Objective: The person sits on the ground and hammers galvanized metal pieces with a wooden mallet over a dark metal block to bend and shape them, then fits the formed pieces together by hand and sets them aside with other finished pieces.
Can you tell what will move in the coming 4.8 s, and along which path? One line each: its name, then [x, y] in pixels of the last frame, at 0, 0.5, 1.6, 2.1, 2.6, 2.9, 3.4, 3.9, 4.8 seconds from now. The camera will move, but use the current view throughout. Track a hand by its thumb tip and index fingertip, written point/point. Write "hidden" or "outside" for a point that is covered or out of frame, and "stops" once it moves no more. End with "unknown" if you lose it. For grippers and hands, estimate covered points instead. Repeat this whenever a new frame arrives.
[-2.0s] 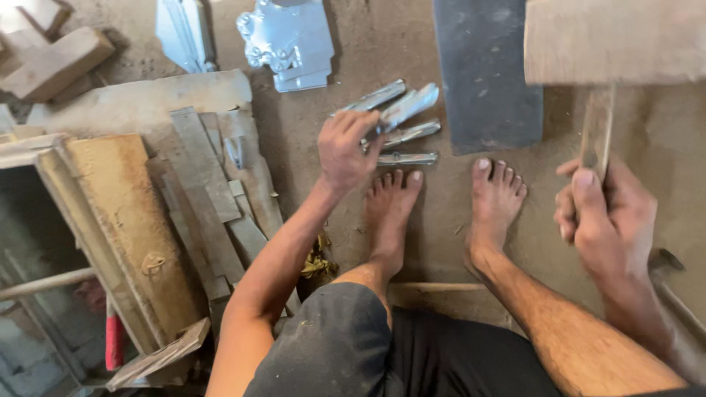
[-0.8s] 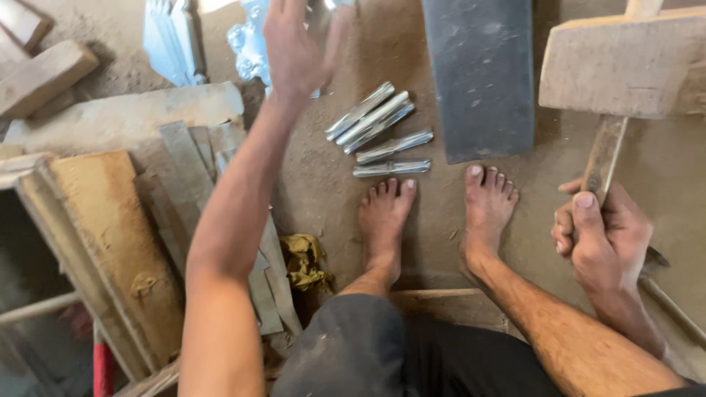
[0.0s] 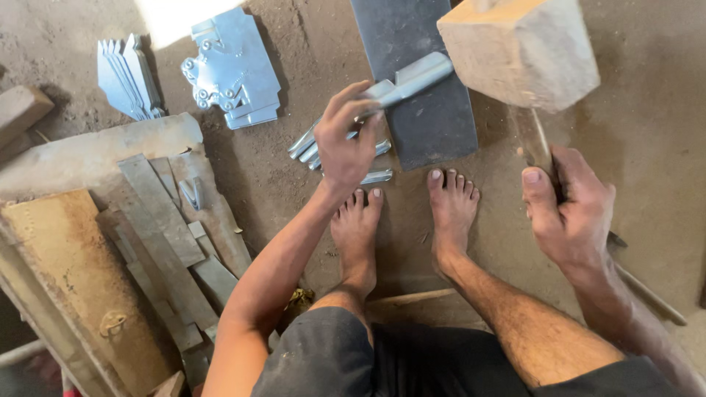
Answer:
wooden mallet: [523, 83] [504, 81] [534, 88] [509, 88] [449, 110] [455, 99] [470, 112] [514, 92] [445, 82]
folded galvanized metal piece: [397, 88] [394, 93] [391, 94] [387, 96] [388, 104] [389, 112] [392, 105] [392, 108] [388, 93]
left hand: [382, 105]/[376, 100] [360, 105]/[366, 97] [358, 102]/[359, 99] [354, 104]/[355, 103] [379, 105]/[374, 129] [374, 118]/[369, 139] [382, 103]/[371, 128] [377, 112]/[362, 138] [367, 99]/[352, 103]
right hand: [530, 173]/[533, 161] [513, 163]/[520, 146] [520, 160]/[533, 155] [506, 155]/[526, 152] [490, 168]/[512, 163] [495, 165]/[517, 162] [496, 167]/[515, 171] [514, 165]/[530, 169] [488, 155]/[506, 144]

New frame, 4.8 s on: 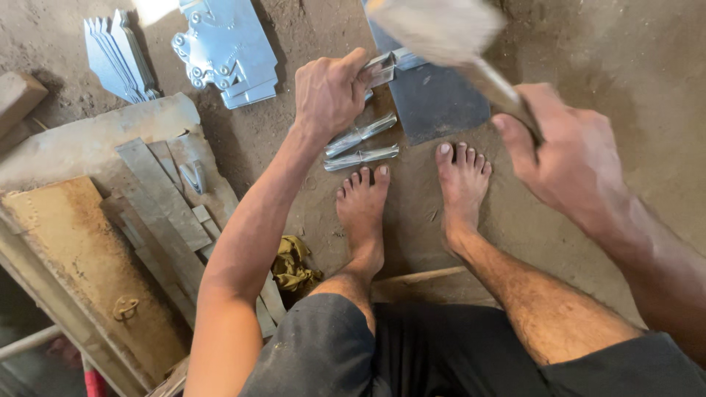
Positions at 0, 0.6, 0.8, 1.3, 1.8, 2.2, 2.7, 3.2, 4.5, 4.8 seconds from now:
wooden mallet: [455, 46] [477, 31] [485, 54] [569, 27] [542, 35] [473, 58] [542, 51] [511, 65] [492, 54] [446, 78]
folded galvanized metal piece: [393, 63] [393, 60] [391, 60] [409, 63] [410, 72] [398, 71] [386, 72] [388, 70] [400, 78] [394, 81]
left hand: [370, 71]/[354, 77] [365, 69]/[353, 74] [376, 64]/[351, 76] [395, 81]/[377, 95] [389, 80]/[396, 49] [378, 87]/[387, 63] [367, 88]/[374, 66] [367, 90]/[375, 66] [392, 93]/[386, 90] [391, 92]/[387, 89]
right hand: [501, 125]/[521, 113] [517, 111]/[535, 106] [506, 127]/[521, 113] [555, 113]/[555, 124] [550, 127]/[539, 133] [505, 125]/[531, 126] [525, 118]/[550, 126] [513, 127]/[532, 129] [522, 133]/[549, 138] [492, 136]/[519, 134]

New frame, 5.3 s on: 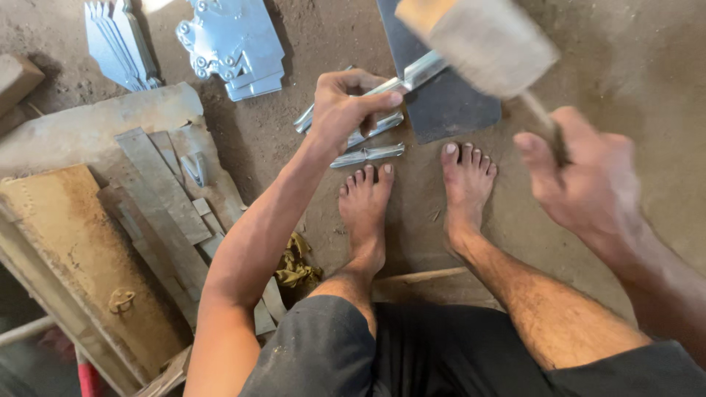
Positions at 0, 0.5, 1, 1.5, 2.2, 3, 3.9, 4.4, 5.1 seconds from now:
wooden mallet: [496, 57] [479, 48] [524, 39] [538, 58] [491, 51] [600, 45] [541, 74] stops
folded galvanized metal piece: [405, 82] [403, 72] [401, 69] [399, 67] [393, 78] [396, 76] [450, 155] [475, 117] [529, 131]
left hand: [394, 97]/[387, 85] [391, 88]/[390, 67] [383, 84]/[386, 64] [390, 80]/[378, 66] [391, 91]/[383, 75] [387, 94]/[380, 73] [426, 153]/[441, 135] [368, 172]/[366, 163] [381, 183]/[364, 185]
right hand: [514, 137]/[541, 148] [508, 129]/[533, 128] [541, 133]/[555, 142] [539, 156]/[560, 158] [510, 135]/[539, 132] [579, 118]/[610, 108] [482, 178]/[478, 158] [497, 163]/[488, 164] [452, 172]/[451, 163]

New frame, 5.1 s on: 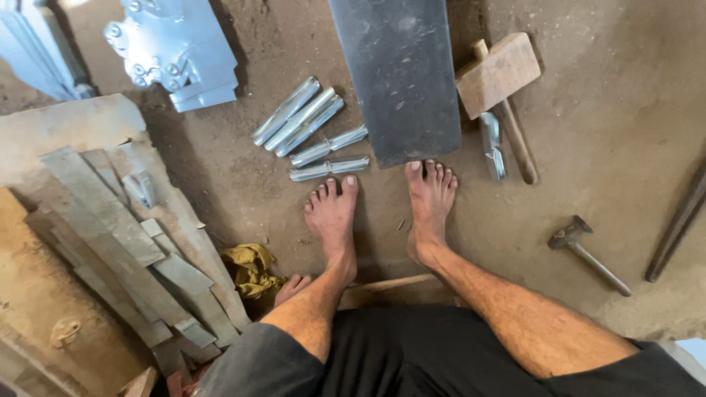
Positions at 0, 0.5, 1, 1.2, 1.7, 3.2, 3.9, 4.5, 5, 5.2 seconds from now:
folded galvanized metal piece: [492, 146] [492, 146] [492, 146] [492, 146] [477, 160] [445, 172] [413, 177] [409, 238] [427, 246] [440, 164]
folded galvanized metal piece: [300, 118] [300, 118] [300, 118] [300, 118] [297, 122] [272, 200] stops
folded galvanized metal piece: [286, 110] [286, 110] [286, 110] [286, 110] [281, 117] [254, 181] stops
folded galvanized metal piece: [310, 126] [310, 126] [310, 126] [310, 126] [306, 125] [279, 185] [279, 185] [279, 185] hidden hidden
folded galvanized metal piece: [329, 146] [329, 146] [329, 146] [329, 146] [336, 130] [300, 220] stops
folded galvanized metal piece: [329, 168] [329, 168] [329, 168] [329, 168] [335, 144] [300, 232] stops
left hand: [349, 183]/[332, 183] [350, 171]/[335, 158] [351, 191]/[346, 166] [305, 235]/[301, 210] [338, 147]/[338, 105] [405, 158]/[404, 139] [402, 146]/[413, 143] [407, 223]/[396, 202] [416, 221]/[410, 199] [284, 8]/[282, 42]
right hand: [417, 176]/[417, 166] [422, 167]/[438, 153] [412, 162]/[410, 138] [476, 158]/[493, 128] [479, 162]/[501, 149] [457, 184]/[448, 185] [428, 188]/[424, 188] [430, 215]/[419, 193] [443, 206]/[437, 209] [465, 172]/[452, 182]

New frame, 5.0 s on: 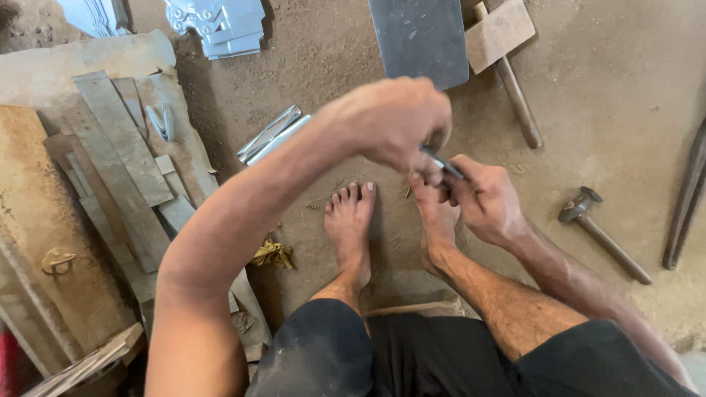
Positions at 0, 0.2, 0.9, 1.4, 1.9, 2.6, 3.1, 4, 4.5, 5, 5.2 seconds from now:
wooden mallet: [503, 55] [503, 55] [503, 55] [503, 55] [493, 115] [522, 127] stops
folded galvanized metal piece: [441, 164] [450, 112] [504, 189] [407, 138] [390, 124] [404, 134] [479, 111] [493, 87] [559, 62] [518, 54] [490, 19]
left hand: [426, 173]/[420, 152] outside [410, 149]/[415, 140] [409, 139]/[413, 111] [402, 132]/[396, 104] [396, 145]/[395, 113] [506, 64]/outside [505, 91]/[515, 75] outside [487, 92]/[515, 31] [443, 34]/outside
right hand: [451, 174]/[445, 180] [472, 147]/[459, 160] [452, 163]/[442, 181] [437, 195]/[438, 175] [471, 71]/[477, 65] [423, 132]/[429, 131] [494, 96]/[495, 103] [519, 70]/[513, 75] [588, 59]/[578, 62] [548, 39]/[544, 43] [552, 4]/[554, 6]

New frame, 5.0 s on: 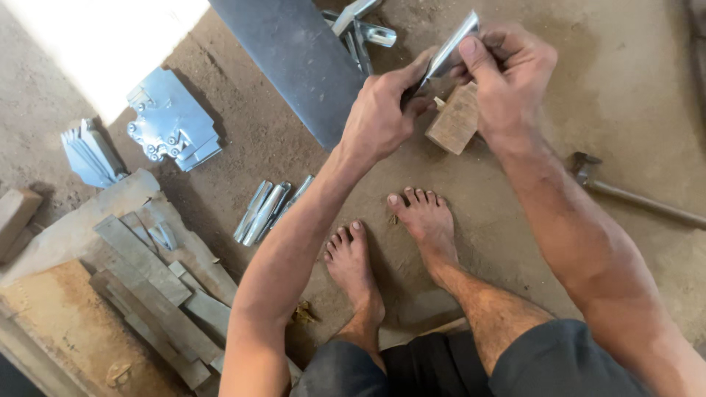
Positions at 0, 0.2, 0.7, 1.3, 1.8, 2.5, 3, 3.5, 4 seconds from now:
folded galvanized metal piece: [443, 57] [404, 37] stops
folded galvanized metal piece: [266, 213] [271, 210] [282, 206] [328, 165] [422, 129] [385, 198] [353, 223] [427, 113] [413, 148]
left hand: [431, 100]/[432, 37] [367, 69]/[330, 15] [296, 200]/[281, 169] [319, 132]/[316, 129] [345, 124]/[313, 100] [427, 164]/[417, 178] [394, 233]/[374, 218] [228, 102]/[241, 101] [411, 181]/[400, 146]
right hand: [466, 32]/[465, 37] outside [462, 111]/[461, 108] [387, 186]/[373, 163] [447, 153]/[446, 162] [439, 185]/[443, 164] [401, 217]/[388, 193] [460, 148]/[452, 161] [440, 173]/[434, 185]

